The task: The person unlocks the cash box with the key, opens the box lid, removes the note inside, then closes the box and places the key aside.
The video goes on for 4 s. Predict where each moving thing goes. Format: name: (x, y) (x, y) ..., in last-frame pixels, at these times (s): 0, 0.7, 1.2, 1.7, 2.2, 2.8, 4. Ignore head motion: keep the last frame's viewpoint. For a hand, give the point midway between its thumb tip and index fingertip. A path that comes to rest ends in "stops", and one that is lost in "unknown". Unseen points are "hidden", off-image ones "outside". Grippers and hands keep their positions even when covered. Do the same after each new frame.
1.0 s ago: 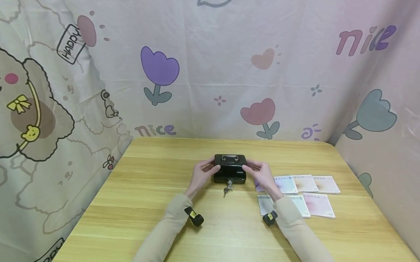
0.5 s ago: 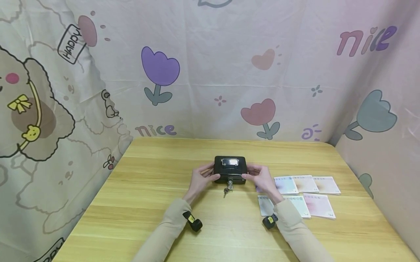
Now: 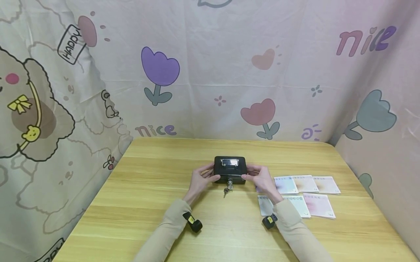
right hand: (240, 172) (242, 172) (234, 183) (227, 184) (225, 186) (226, 185) (227, 189)

